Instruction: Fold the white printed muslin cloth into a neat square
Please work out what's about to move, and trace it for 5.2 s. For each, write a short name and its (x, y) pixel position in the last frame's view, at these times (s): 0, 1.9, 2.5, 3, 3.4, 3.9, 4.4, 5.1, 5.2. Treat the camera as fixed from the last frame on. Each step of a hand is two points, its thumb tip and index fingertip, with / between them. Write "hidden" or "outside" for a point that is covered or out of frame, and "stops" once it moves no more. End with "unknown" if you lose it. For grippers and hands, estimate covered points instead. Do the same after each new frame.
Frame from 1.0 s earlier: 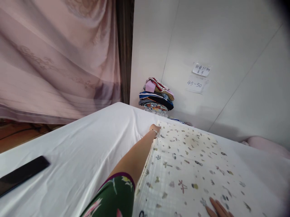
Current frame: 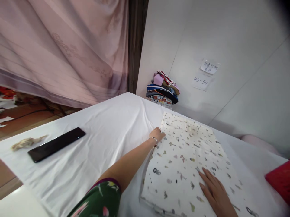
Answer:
white printed muslin cloth: (190, 158) (191, 161) (193, 164) (193, 165) (191, 162) (191, 162) (191, 162) (195, 167) (195, 166)
left hand: (165, 135)/(161, 133) (159, 137)/(157, 136) (160, 145)/(157, 142) (157, 149)/(154, 146) (155, 149)/(153, 146) (154, 159)/(151, 154) (149, 166)/(153, 154) (139, 198)/(160, 195) (140, 196)/(161, 194)
right hand: (202, 186)/(198, 173) (202, 186)/(199, 173) (203, 185)/(199, 173) (202, 184)/(198, 172) (201, 183)/(198, 171) (225, 212)/(217, 193) outside outside outside

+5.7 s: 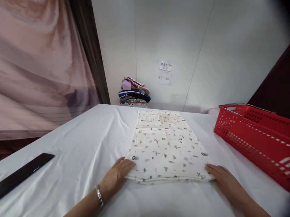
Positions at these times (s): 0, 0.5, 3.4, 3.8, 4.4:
left hand: (126, 174)/(137, 167) (129, 168)/(137, 164) unknown
right hand: (218, 178)/(206, 169) (217, 174)/(205, 166) (223, 175)/(220, 169) (227, 180)/(222, 168) (230, 186)/(220, 173)

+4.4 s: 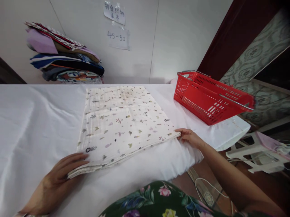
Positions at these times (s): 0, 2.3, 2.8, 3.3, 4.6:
white printed muslin cloth: (123, 122) (126, 119) (126, 119) (124, 117) (128, 116)
left hand: (80, 172)/(88, 163) (84, 98)/(85, 102) unknown
right hand: (181, 138)/(175, 132) (152, 94)/(154, 98) (148, 94)/(149, 97) (147, 96)/(148, 96) (145, 107)/(145, 103)

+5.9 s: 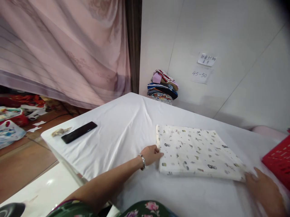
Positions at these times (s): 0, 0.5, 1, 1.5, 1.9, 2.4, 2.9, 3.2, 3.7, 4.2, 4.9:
white printed muslin cloth: (195, 151) (196, 150) (196, 150) (196, 149) (190, 146) (189, 147) (183, 150) (184, 149) (184, 149) (184, 149) (185, 147)
left hand: (162, 154)/(158, 154) (161, 133)/(158, 135) (161, 131)/(158, 132) (159, 127)/(157, 126) (159, 123)/(159, 125) (170, 136)/(169, 130) unknown
right hand: (244, 170)/(251, 166) (177, 166)/(174, 158) (161, 173)/(158, 160) (159, 174)/(155, 161) (158, 173)/(156, 158) (165, 168)/(162, 154) (186, 130)/(189, 125) (186, 130)/(189, 126) (198, 129)/(201, 125) (209, 133)/(211, 130) (242, 166)/(245, 168)

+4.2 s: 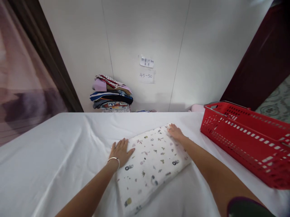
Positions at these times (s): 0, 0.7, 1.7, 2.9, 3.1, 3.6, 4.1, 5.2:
white printed muslin cloth: (150, 160) (152, 157) (159, 161) (160, 171) (160, 175) (160, 174) (160, 178) (157, 178)
left hand: (133, 149)/(127, 140) (128, 142)/(126, 141) (126, 153)/(123, 152) (124, 169)/(121, 170) (121, 182)/(119, 179) (116, 186)/(118, 177) (117, 188)/(113, 194) (120, 196)/(121, 197)
right hand: (168, 130)/(169, 125) (195, 146)/(197, 145) (188, 136)/(190, 131) outside outside (176, 201)/(164, 190) (149, 145)/(144, 144) (150, 146)/(146, 146)

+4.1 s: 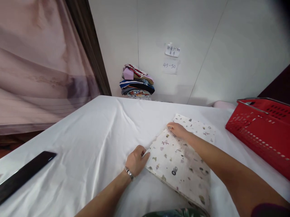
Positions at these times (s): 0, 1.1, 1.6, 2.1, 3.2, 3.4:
left hand: (147, 153)/(145, 156) (150, 158)/(151, 159) (156, 163)/(155, 165) (154, 160)/(153, 163) (151, 156)/(151, 161) (152, 156)/(151, 160)
right hand: (171, 129)/(166, 127) (171, 129)/(168, 130) (171, 130)/(171, 132) unknown

